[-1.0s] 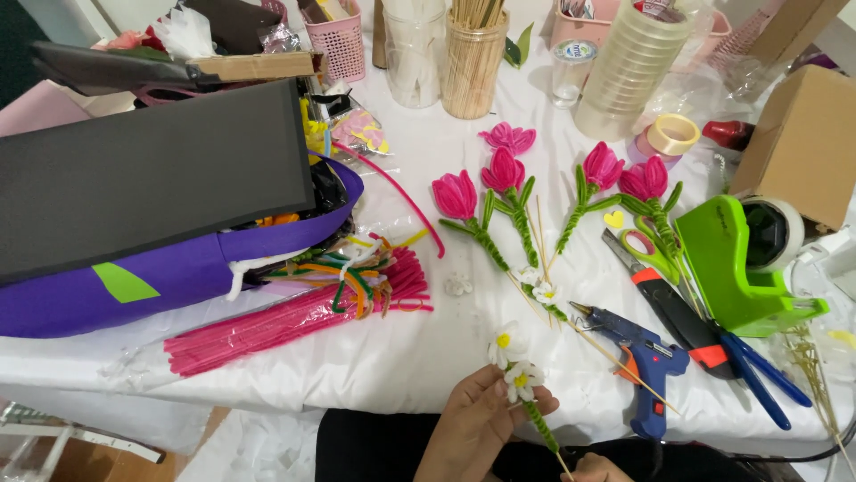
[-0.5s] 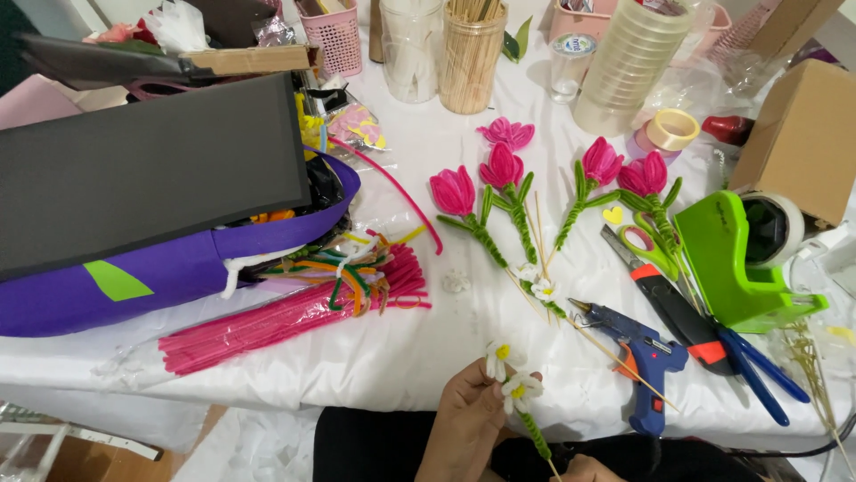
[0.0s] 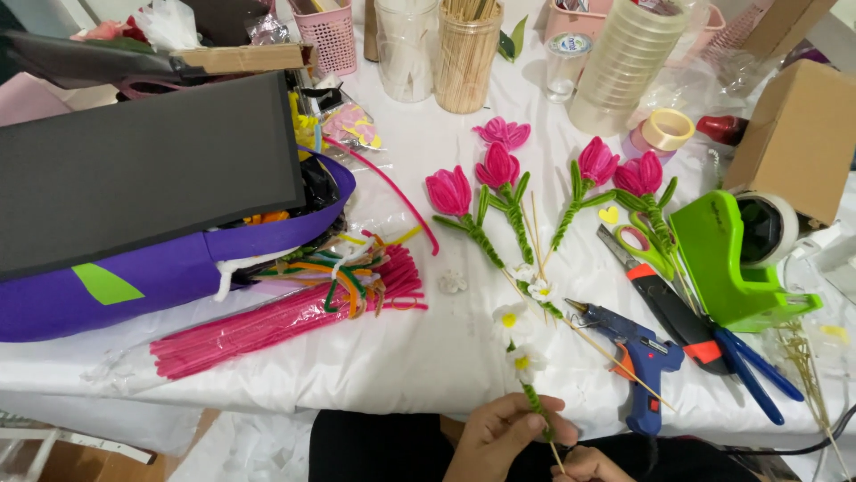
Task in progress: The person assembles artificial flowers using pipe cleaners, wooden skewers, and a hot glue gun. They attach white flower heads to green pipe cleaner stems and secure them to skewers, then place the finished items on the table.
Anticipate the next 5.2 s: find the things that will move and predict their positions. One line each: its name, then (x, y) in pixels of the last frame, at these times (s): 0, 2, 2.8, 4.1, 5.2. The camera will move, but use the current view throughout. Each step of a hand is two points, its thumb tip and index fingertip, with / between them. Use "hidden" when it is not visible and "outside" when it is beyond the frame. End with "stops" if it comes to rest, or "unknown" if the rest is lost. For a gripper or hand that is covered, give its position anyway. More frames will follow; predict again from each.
white flower sprig with long green stem: (532, 396) outside outside (561, 434) (515, 394)

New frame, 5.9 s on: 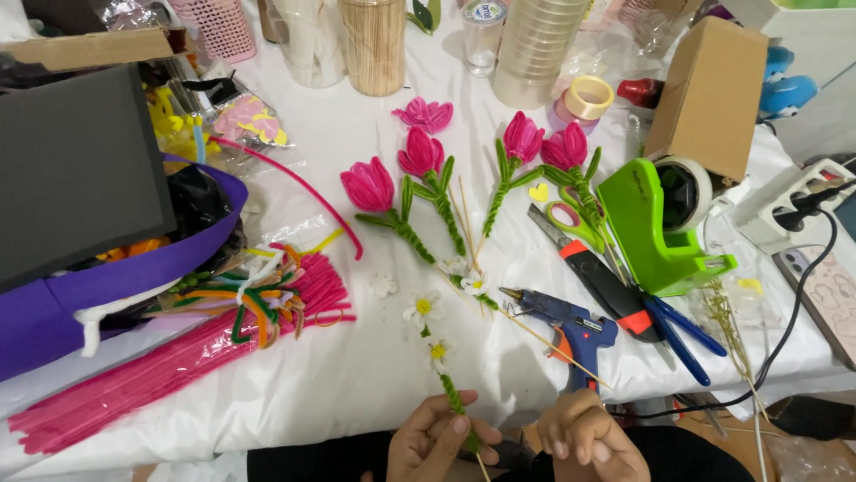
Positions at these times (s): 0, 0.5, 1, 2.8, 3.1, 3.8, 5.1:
white flower sprig with long green stem: (449, 390) (453, 385) (451, 382) (452, 386) (450, 385) (465, 399) (432, 330)
left hand: (465, 416)/(477, 398) (469, 414)/(480, 396) (467, 412)/(480, 395) (468, 415)/(480, 397) (468, 414)/(478, 395) (482, 418)/(493, 395) (387, 410)/(404, 431)
right hand: (588, 438)/(580, 459) (554, 444)/(553, 457) (551, 449)/(559, 454) (574, 449)/(562, 481) (536, 464)/(561, 455) (485, 432)/(488, 444) (565, 361)/(566, 350)

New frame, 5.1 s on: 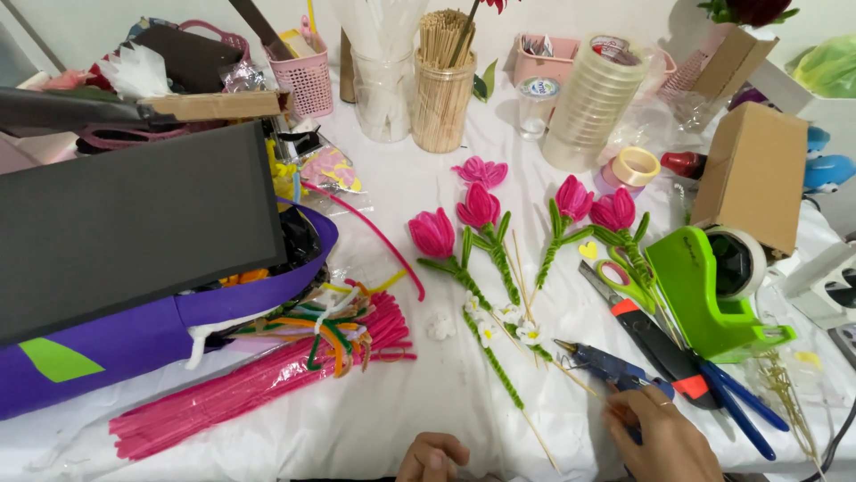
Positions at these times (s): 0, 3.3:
single white flower head: (440, 328) (489, 430)
left hand: (436, 452)/(450, 476) (475, 427)/(484, 429)

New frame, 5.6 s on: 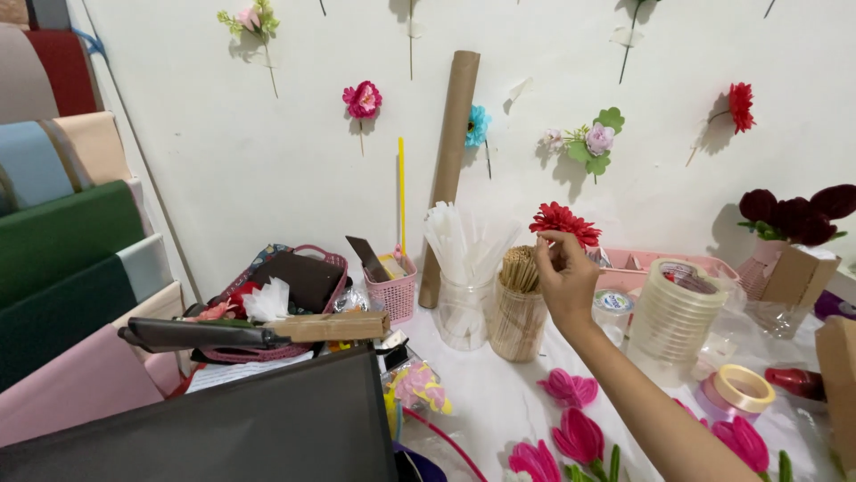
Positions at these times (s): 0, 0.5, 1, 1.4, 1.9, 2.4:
right hand: (542, 245)/(539, 240) outside outside outside outside outside

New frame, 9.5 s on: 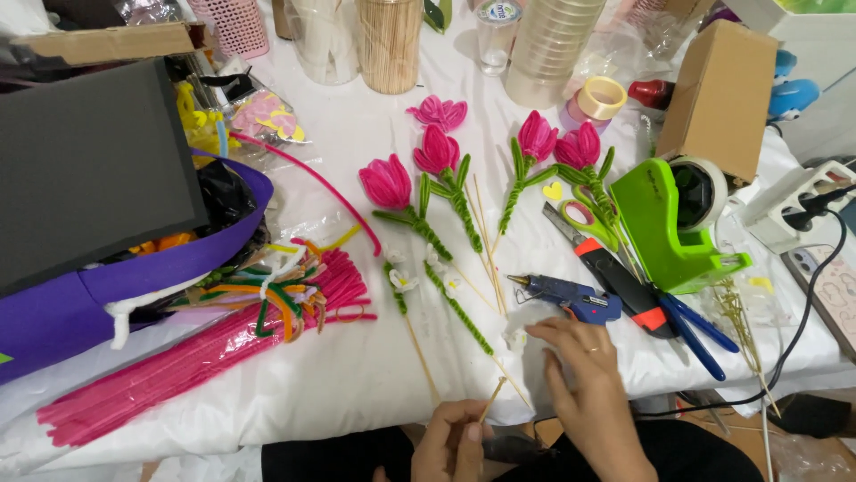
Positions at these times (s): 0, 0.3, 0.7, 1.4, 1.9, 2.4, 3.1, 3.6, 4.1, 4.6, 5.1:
single white flower head: (516, 339) (532, 352) (589, 423) (578, 447) (588, 460) outside outside outside outside outside outside
wooden skewer: (481, 419) (480, 429) (476, 451) (490, 458) (482, 471) (483, 477) (488, 481) (482, 480) (475, 478) (473, 476) (473, 468)
left hand: (474, 424)/(486, 410) (478, 425)/(489, 420) (503, 429)/(511, 431) (525, 443)/(534, 446) (538, 447)/(551, 444) (573, 462)/(582, 453) (571, 472)/(584, 480) (543, 475)/(536, 446) (530, 479)/(535, 451) (538, 475)/(531, 454) (533, 458)/(528, 430)
right hand: (553, 357)/(530, 331) (539, 363)/(523, 344) (583, 434)/(583, 411) (581, 457)/(588, 436) (594, 469)/(597, 448) outside/(608, 475) outside/(579, 461) outside/(575, 476) outside/(578, 467) outside/(577, 469) (600, 481)/(566, 451)

